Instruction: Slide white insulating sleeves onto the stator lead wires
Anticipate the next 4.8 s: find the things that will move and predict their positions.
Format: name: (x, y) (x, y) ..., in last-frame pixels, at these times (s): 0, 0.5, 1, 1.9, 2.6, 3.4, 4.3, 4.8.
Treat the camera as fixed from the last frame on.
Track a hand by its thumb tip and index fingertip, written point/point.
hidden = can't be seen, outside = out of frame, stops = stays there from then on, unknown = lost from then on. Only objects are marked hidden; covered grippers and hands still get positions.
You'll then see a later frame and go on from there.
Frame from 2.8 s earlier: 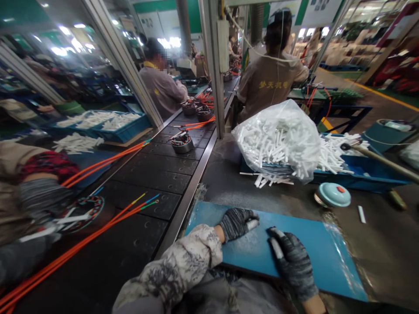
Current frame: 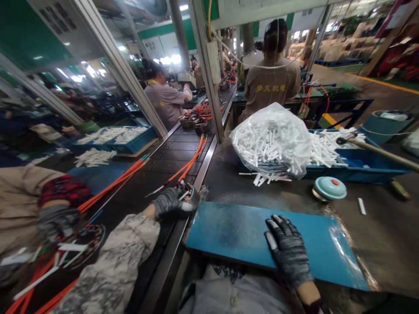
stator with orange lead wires: (187, 197) (241, 237) (248, 236) (246, 238) (246, 237) (243, 226) (237, 212) (235, 205)
left hand: (198, 186)/(194, 191) (237, 219)/(251, 210) (249, 208)/(252, 201) (238, 204)/(241, 199) (247, 213)/(239, 214) (239, 196)/(237, 198) (237, 211)/(242, 207) (238, 208)/(242, 199)
right hand: (267, 233)/(268, 221) (262, 216)/(259, 203) (263, 208)/(254, 203) unknown

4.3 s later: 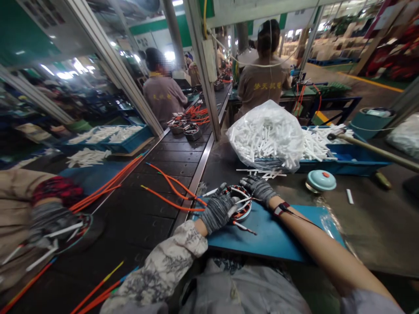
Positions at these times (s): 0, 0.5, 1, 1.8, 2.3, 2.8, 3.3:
white insulating sleeve: hidden (255, 171) (265, 192) (263, 191) (267, 216) (266, 219) (261, 220)
left hand: (235, 204)/(240, 200) (236, 201)/(239, 193) (235, 200)/(238, 193) (236, 200)/(240, 194) (238, 221)/(244, 209) (239, 220)/(245, 214) (242, 218)/(246, 215)
right hand: (244, 186)/(243, 179) (262, 177)/(262, 173) (266, 193)/(262, 190) (265, 190)/(263, 192) (269, 212)/(269, 222) (267, 220)/(265, 221) (263, 224)/(259, 217)

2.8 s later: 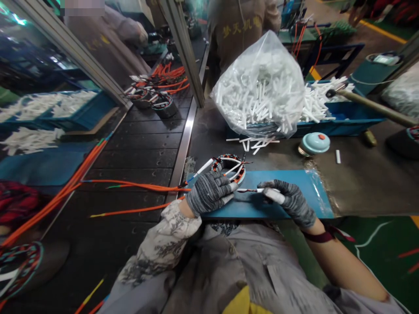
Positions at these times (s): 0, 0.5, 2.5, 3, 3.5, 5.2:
white insulating sleeve: (262, 190) (256, 191) (246, 192) (251, 192) (251, 193) (253, 190)
white insulating sleeve: hidden hidden hidden (258, 150) (259, 159) (249, 162)
left hand: (234, 194)/(239, 187) (236, 192)/(240, 188) (238, 193)/(241, 188) (230, 175)/(231, 166) (228, 174)/(233, 171) (229, 192)/(232, 169)
right hand: (264, 191)/(261, 191) (259, 195)/(254, 188) (245, 194)/(243, 193) (257, 146)/(257, 146) (260, 160)/(257, 157) (267, 183)/(263, 183)

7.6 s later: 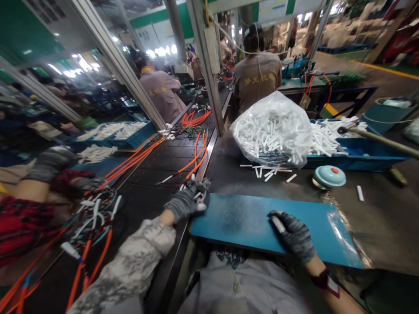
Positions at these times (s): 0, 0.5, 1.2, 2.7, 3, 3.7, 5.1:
stator with orange lead wires: (204, 186) (247, 214) (248, 212) (250, 210) (251, 212) (248, 210) (242, 203)
white insulating sleeve: hidden hidden hidden hidden hidden (287, 178) (263, 197)
right hand: (272, 219)/(270, 215) (261, 207)/(257, 191) (250, 192)/(243, 190) (254, 195)/(251, 193) (254, 195)/(254, 193) (282, 183)/(279, 180) (262, 183)/(256, 182)

